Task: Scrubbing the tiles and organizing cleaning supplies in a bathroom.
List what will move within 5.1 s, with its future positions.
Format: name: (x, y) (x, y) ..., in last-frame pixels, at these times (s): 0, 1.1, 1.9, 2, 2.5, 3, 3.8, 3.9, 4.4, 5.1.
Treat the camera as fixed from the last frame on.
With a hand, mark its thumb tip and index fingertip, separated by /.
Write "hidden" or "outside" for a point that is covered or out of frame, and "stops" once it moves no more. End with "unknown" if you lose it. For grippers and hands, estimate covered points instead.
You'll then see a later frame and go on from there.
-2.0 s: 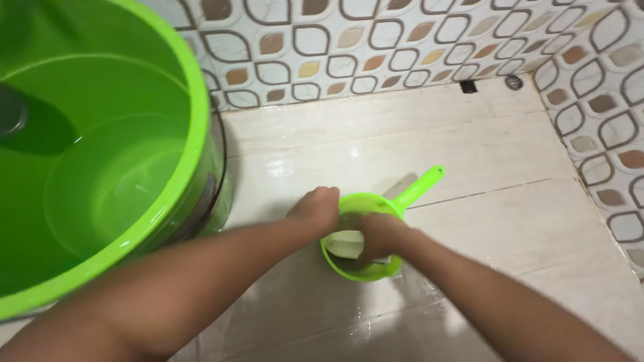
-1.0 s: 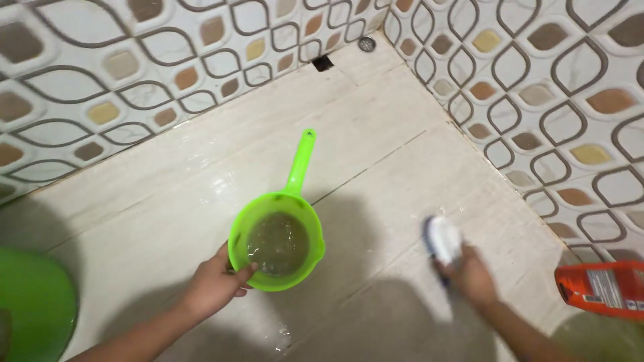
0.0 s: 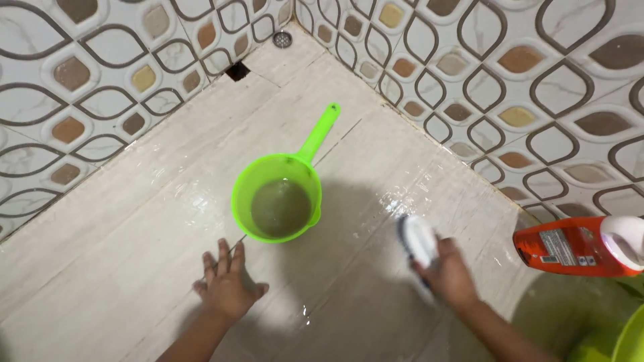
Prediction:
white scrub brush with blue bristles: (421, 249) (387, 140) (407, 125) (427, 131) (414, 120) (402, 111) (432, 149) (456, 175) (418, 167) (294, 196)
left hand: (268, 283)/(242, 240) (299, 228)/(233, 220) (287, 217)/(228, 221) (299, 225)/(239, 214) (288, 225)/(241, 228) (295, 223)/(235, 219) (264, 250)/(231, 248) (265, 264)/(235, 262) (305, 229)/(247, 215) (302, 221)/(243, 207)
right hand: (415, 262)/(433, 237) (378, 154)/(398, 126) (398, 137)/(421, 111) (418, 145)/(441, 118) (407, 136)/(426, 107) (400, 127)/(414, 97) (425, 163)/(442, 134) (449, 189)/(468, 160) (407, 176)/(432, 156) (298, 210)/(296, 193)

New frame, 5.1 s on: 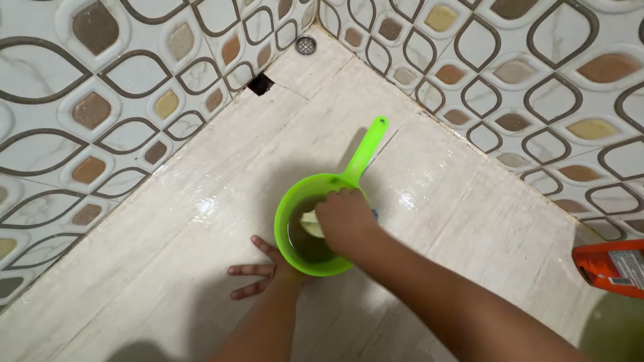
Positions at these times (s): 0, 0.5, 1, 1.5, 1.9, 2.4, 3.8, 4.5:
white scrub brush with blue bristles: (322, 223) (349, 217) (411, 275) (435, 249) (468, 252) (561, 295) (516, 215) (480, 196)
left hand: (329, 248)/(259, 234) (328, 248)/(253, 237) (324, 251)/(246, 236) (317, 253)/(242, 240) (316, 254)/(237, 243) (314, 262)/(241, 258) (251, 307)/(231, 304) (250, 308)/(232, 298)
right hand: (329, 240)/(324, 219) (378, 253)/(378, 222) (406, 309)/(419, 284) (423, 270)/(444, 257) (459, 260)/(483, 257) (525, 284)/(549, 295) (500, 210)/(526, 215) (464, 198)/(493, 199)

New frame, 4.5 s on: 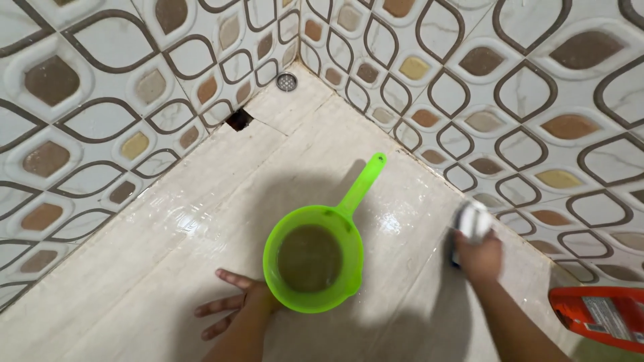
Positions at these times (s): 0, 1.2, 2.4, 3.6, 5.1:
white scrub brush with blue bristles: (472, 228) (417, 173) (319, 257) (305, 132) (304, 151)
left hand: (238, 354)/(219, 342) (221, 356)/(205, 348) (201, 348)/(194, 343) (252, 339)/(222, 337) (293, 347)/(269, 339)
right hand: (456, 231)/(485, 231) (401, 189)/(425, 170) (317, 241)/(331, 194) (300, 151)/(313, 116) (306, 167)/(309, 136)

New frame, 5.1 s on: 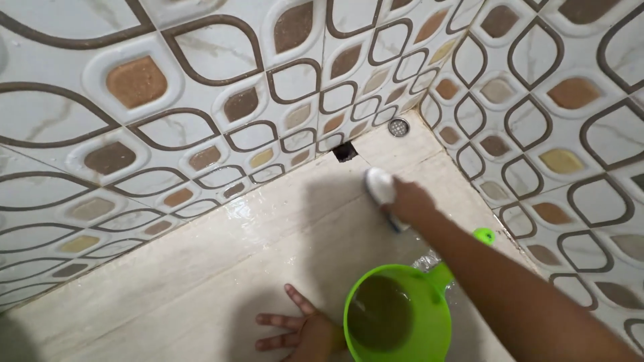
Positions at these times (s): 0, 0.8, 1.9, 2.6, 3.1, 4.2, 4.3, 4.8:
green plastic water dipper: (397, 316) (411, 303) (394, 309) stops
white scrub brush with blue bristles: (383, 194) (469, 273) outside (368, 323) (490, 233) (434, 158) (398, 189) (372, 204)
left hand: outside (358, 331)/(298, 289) (325, 327)/(317, 263) (318, 322)/(317, 256) (312, 320)/(312, 249) (318, 311)/(313, 244) (320, 310)/(314, 243) (313, 288)/(309, 239)
right hand: (380, 211)/(393, 181) (459, 267)/(470, 255) (530, 342)/(544, 288) (383, 318)/(383, 292) (461, 235)/(484, 222) (425, 180)/(450, 159) (391, 223)/(400, 189) (364, 235)/(365, 198)

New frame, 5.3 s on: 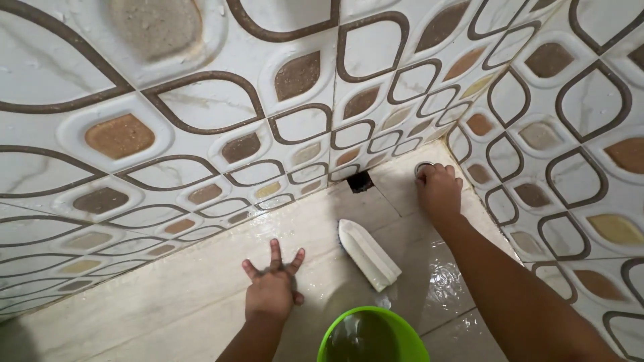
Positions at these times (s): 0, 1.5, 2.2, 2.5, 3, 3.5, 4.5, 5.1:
white scrub brush with blue bristles: (368, 254) (368, 254) (488, 249) (499, 248) (473, 192) (412, 168) (423, 195) (496, 247)
round metal drain cover: (424, 170) (476, 316) stops
right hand: (417, 182)/(420, 176) (373, 272)/(363, 241) (474, 267)/(485, 240) (482, 263)/(495, 236) (463, 212)/(473, 180) (408, 188)/(414, 159) (423, 210)/(429, 183) (485, 263)/(496, 231)

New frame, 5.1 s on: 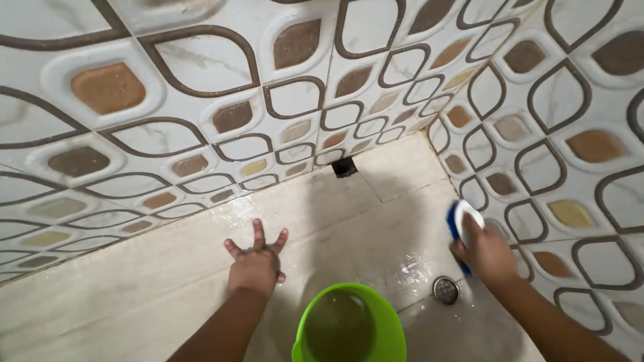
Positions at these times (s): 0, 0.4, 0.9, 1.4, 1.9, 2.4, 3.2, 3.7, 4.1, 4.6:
white scrub brush with blue bristles: (465, 227) (489, 247) (487, 237) (488, 238) (459, 189) (535, 166) (467, 221) (522, 345) (446, 204) (412, 158)
left hand: (278, 281)/(286, 230) (277, 278)/(285, 229) (276, 276)/(283, 227) (277, 277)/(284, 227) (275, 279)/(284, 229) (271, 277)/(282, 229) (272, 272)/(283, 224) (269, 269)/(282, 222) (277, 275)/(285, 228) (290, 270)/(292, 224)
right hand: (456, 244)/(465, 215) (476, 263)/(473, 239) (469, 255)/(469, 237) (466, 247)/(472, 241) (439, 195)/(442, 194) (518, 187)/(498, 153) (454, 233)/(446, 207) outside/(509, 334) (433, 217)/(441, 188) (402, 169)/(423, 148)

